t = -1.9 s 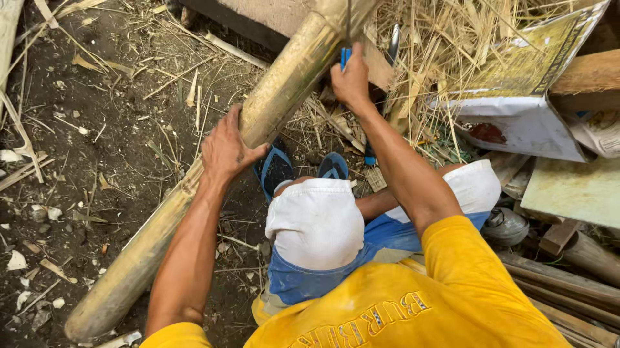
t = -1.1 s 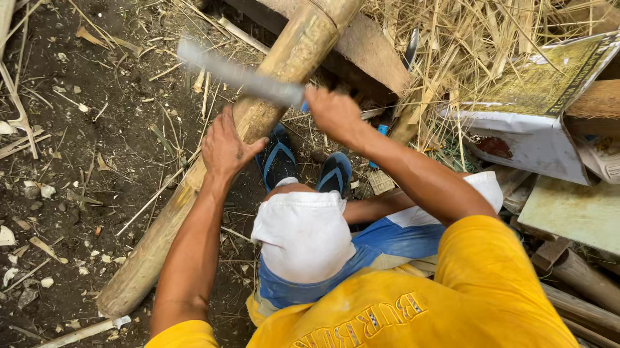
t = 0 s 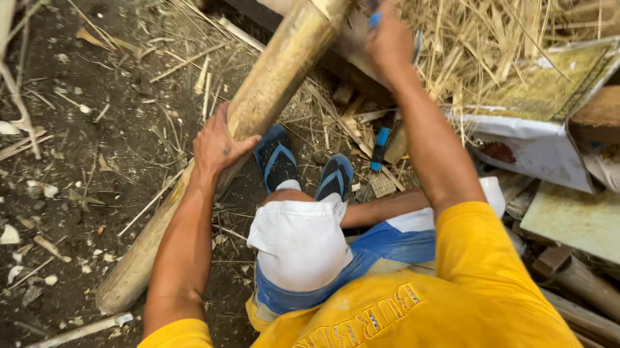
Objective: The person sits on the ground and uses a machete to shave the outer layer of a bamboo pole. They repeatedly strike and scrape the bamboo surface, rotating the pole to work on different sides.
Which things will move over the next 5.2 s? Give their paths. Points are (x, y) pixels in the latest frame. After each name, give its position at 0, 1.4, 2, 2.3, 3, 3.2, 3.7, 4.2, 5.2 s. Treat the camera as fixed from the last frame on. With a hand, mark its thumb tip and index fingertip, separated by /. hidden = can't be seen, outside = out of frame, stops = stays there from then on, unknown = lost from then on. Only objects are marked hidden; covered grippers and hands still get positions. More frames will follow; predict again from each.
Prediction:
thick bamboo pole: (244, 118) (256, 128) (257, 131) (260, 131) (258, 129) (253, 126) (258, 133) (258, 133) (255, 129)
machete with blue handle: (373, 12) (367, 11) (277, 97) (428, 1) (335, 32) (322, 35) (273, 103) (275, 104) (331, 37)
left hand: (260, 141)/(221, 102) (268, 154)/(232, 110) (271, 151)/(233, 113) (274, 153)/(239, 113) (269, 152)/(246, 110) (264, 152)/(231, 109) (273, 154)/(233, 115) (274, 149)/(231, 112) (271, 148)/(234, 108)
right hand: (378, 28)/(379, 20) (393, 48)/(392, 35) (341, 97)/(340, 92) (433, 20)/(428, 13) (332, 80)/(346, 77) (322, 79)/(344, 67) (334, 107)/(334, 101) (336, 105)/(334, 101) (369, 57)/(371, 60)

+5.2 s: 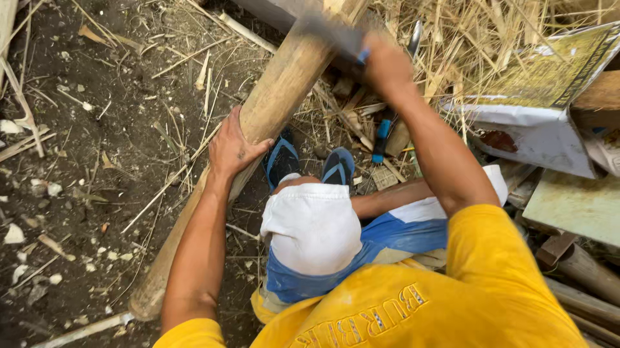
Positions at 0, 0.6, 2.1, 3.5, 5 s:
thick bamboo pole: (254, 126) (252, 129) (257, 130) (261, 131) (281, 143)
machete with blue handle: (327, 34) (383, 27) (387, 1) (293, 68) (424, 10)
left hand: (270, 143)/(233, 105) (269, 153)/(231, 109) (272, 156)/(233, 115) (271, 160)/(239, 115) (321, 115)/(299, 54)
right hand: (365, 53)/(367, 55) (388, 69)/(394, 62) (405, 28)/(407, 17) (350, 102)/(347, 96) (424, 49)/(435, 37)

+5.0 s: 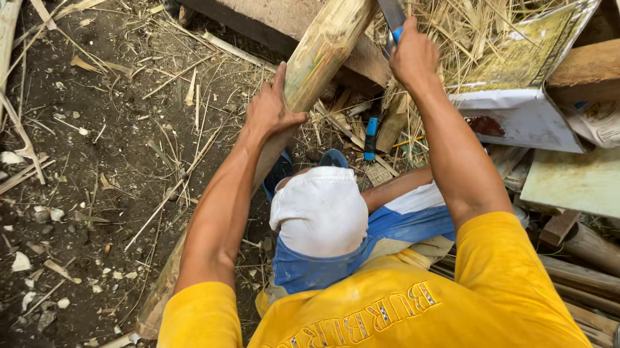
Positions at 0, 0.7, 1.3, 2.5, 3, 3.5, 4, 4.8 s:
thick bamboo pole: (269, 150) (252, 126) (224, 143) (249, 133) (249, 135) (247, 128) (248, 136) (247, 137)
machete with blue handle: (392, 15) (376, 26) (352, 29) (255, 99) (372, 14) (312, 26) (398, 6) (390, 1)
left hand: (305, 120)/(279, 64) (273, 148)/(235, 101) (256, 119)/(226, 62) (270, 150)/(225, 115) (269, 149)/(226, 117) (259, 142)/(225, 116) (263, 155)/(232, 117) (261, 159)/(226, 114)
right hand: (397, 50)/(406, 38) (379, 65)/(392, 50) (372, 67)/(381, 47) (314, 101)/(320, 99) (371, 18)/(371, 19) (344, 58)/(343, 47) (396, 33)/(404, 18) (390, 11)/outside

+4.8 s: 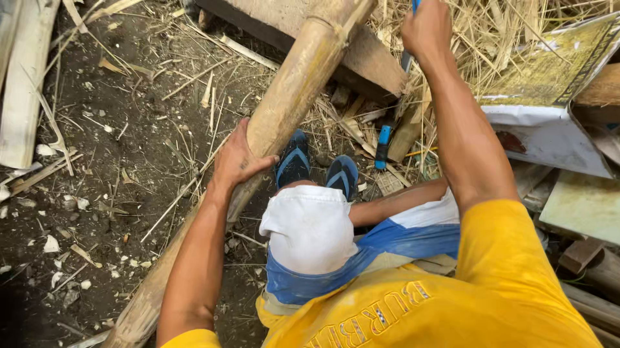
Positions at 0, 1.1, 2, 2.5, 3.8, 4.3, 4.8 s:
machete with blue handle: (416, 5) (295, 52) (263, 120) (266, 118) (309, 38) (293, 70) (391, 18)
left hand: (274, 163)/(243, 117) (282, 159)/(245, 116) (274, 162)/(237, 119) (270, 161)/(234, 116) (275, 162)/(239, 121) (283, 164)/(247, 121) (287, 163)/(250, 124)
right hand: (415, 15)/outside (353, 73)/(351, 74) (321, 122)/(320, 118) (338, 90)/(335, 80) (350, 67)/(353, 64) (352, 80)/(353, 79) (407, 53)/(404, 44)

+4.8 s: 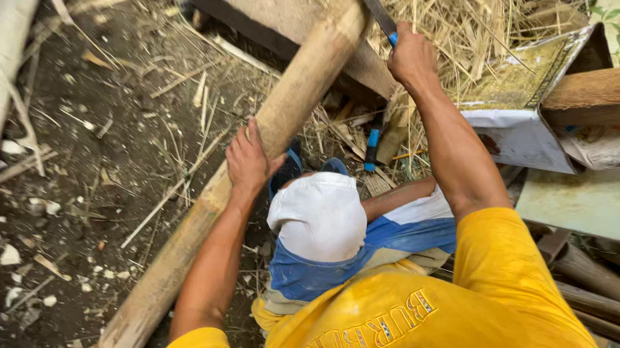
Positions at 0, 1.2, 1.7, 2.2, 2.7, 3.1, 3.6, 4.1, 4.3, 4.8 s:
thick bamboo pole: (265, 137) (261, 129) (262, 127) (258, 127) (252, 166) (250, 169) (253, 124) stops
machete with blue handle: (382, 17) (269, 79) (273, 95) (267, 90) (264, 118) (364, 19) (301, 40) (322, 27) (269, 83) (286, 44)
left hand: (284, 157)/(248, 118) (275, 149)/(244, 113) (274, 145)/(239, 112) (270, 145)/(246, 127) (269, 145)/(240, 113) (279, 149)/(251, 116) (266, 144)/(230, 105) (267, 146)/(228, 108) (266, 145)/(230, 112) (269, 148)/(232, 116)
right hand: (397, 51)/(394, 43) (324, 100)/(326, 91) (336, 87)/(336, 85) (328, 102)/(328, 98) (326, 96)/(333, 100) (383, 58)/(384, 46) (341, 78)/(341, 71) (353, 58)/(353, 43) (327, 79)/(326, 75) (349, 61)/(350, 56)

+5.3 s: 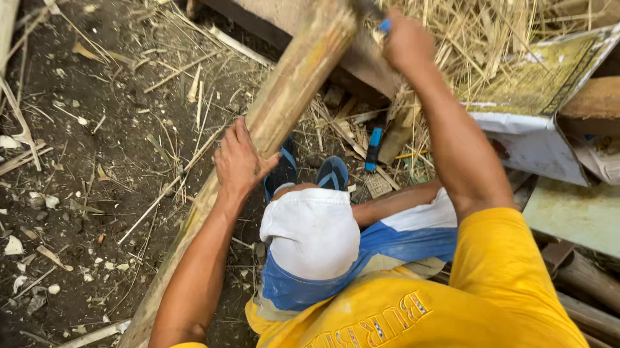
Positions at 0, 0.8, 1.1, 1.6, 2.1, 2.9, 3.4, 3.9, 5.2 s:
thick bamboo pole: (263, 137) (265, 132) (265, 131) (262, 131) (275, 134) (279, 140) (277, 145) (273, 147) (268, 138)
machete with blue handle: (370, 12) (280, 52) (381, 5) outside outside outside (360, 12) (267, 121) (372, 8)
left hand: (280, 156)/(240, 115) (279, 146)/(243, 112) (274, 147)/(244, 115) (273, 149)/(244, 117) (289, 155)/(248, 122) (287, 165)/(252, 125) (280, 162)/(267, 124) (289, 162)/(249, 124) (283, 159)/(246, 119)
right hand: (392, 27)/(390, 28) (336, 87)/(336, 75) (388, 20)/(383, 0) (389, 9)/(391, 3) (415, 9)/(407, 1) (414, 8)/outside (396, 54)/(393, 33) (323, 122)/(326, 118) (396, 47)/(396, 34)

